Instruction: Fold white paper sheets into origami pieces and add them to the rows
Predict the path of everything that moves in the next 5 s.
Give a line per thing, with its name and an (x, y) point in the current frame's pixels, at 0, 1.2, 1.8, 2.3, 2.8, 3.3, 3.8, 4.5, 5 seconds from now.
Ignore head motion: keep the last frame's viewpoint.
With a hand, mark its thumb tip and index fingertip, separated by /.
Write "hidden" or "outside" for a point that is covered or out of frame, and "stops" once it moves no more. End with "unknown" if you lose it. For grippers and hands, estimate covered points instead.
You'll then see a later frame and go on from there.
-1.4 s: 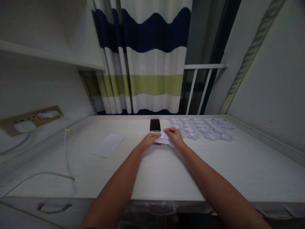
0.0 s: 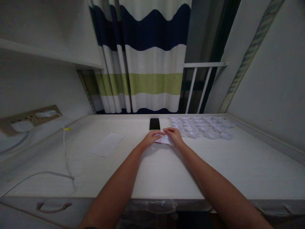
folded white origami paper: (163, 139) (156, 130) (158, 132) (158, 133) (158, 133) (157, 134) (159, 133) stops
left hand: (163, 136)/(165, 135) (153, 128)/(155, 127) (156, 130)/(158, 130) (155, 131)/(158, 131) (155, 132)/(158, 131) (157, 129)/(160, 131) (159, 131)/(160, 133) (159, 130)/(160, 128) (157, 130)/(160, 129)
right hand: (163, 130)/(163, 131) (163, 130)/(161, 124) (164, 133)/(162, 129) (164, 137)/(162, 133) (164, 137)/(162, 133) (161, 133)/(160, 133) (163, 129)/(163, 133) (163, 128)/(162, 129) (163, 128)/(162, 127)

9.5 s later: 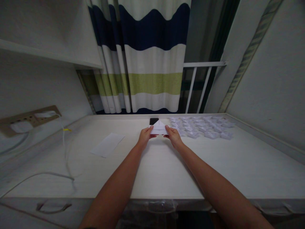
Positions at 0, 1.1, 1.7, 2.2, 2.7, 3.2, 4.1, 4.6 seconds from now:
left hand: (154, 125)/(156, 129) (158, 132)/(157, 128) stops
right hand: (165, 125)/(163, 131) (162, 130)/(162, 126) (163, 131)/(163, 127) (164, 130)/(162, 127) (164, 130)/(163, 129) (166, 129)/(165, 127) (165, 129)/(163, 129) (163, 129)/(160, 130)

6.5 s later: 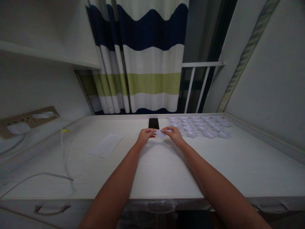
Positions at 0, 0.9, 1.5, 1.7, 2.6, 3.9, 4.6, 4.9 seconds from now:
left hand: (157, 130)/(158, 130) (153, 126)/(156, 128) (157, 132)/(156, 132) (154, 130)/(153, 129) (160, 134)/(158, 131) (160, 138)/(160, 129) (157, 136)/(159, 130) (155, 135)/(158, 130)
right hand: (161, 130)/(161, 131) (165, 125)/(163, 129) (162, 129)/(162, 127) (162, 128)/(164, 129) (159, 132)/(159, 131) (161, 134)/(159, 131) stops

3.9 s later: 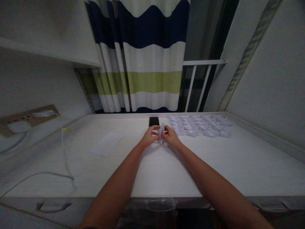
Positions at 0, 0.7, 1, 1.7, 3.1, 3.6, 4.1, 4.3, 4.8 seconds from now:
left hand: (161, 137)/(160, 128) (157, 135)/(160, 129) (156, 134)/(159, 129) (154, 129)/(157, 128) (161, 133)/(159, 132) (160, 132)/(160, 133) (160, 130)/(160, 133) (160, 130)/(159, 134) (163, 135)/(160, 135)
right hand: (162, 133)/(160, 130) (163, 132)/(160, 130) (164, 133)/(160, 128) (162, 133)/(158, 127) (161, 129)/(161, 131) stops

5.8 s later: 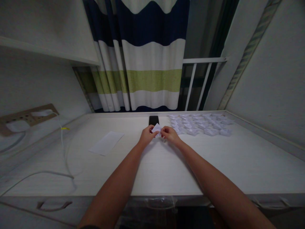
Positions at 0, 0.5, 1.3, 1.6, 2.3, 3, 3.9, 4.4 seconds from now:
folded white origami paper: (157, 130) (157, 131) (156, 129) (156, 129) (156, 130) (156, 133) (157, 136) (157, 136)
right hand: (160, 132)/(162, 134) (160, 134)/(162, 135) (158, 131)/(159, 133) (159, 130)/(159, 130) (161, 129)/(162, 127) (157, 133)/(161, 132) (159, 132)/(160, 133) (160, 133)/(159, 134)

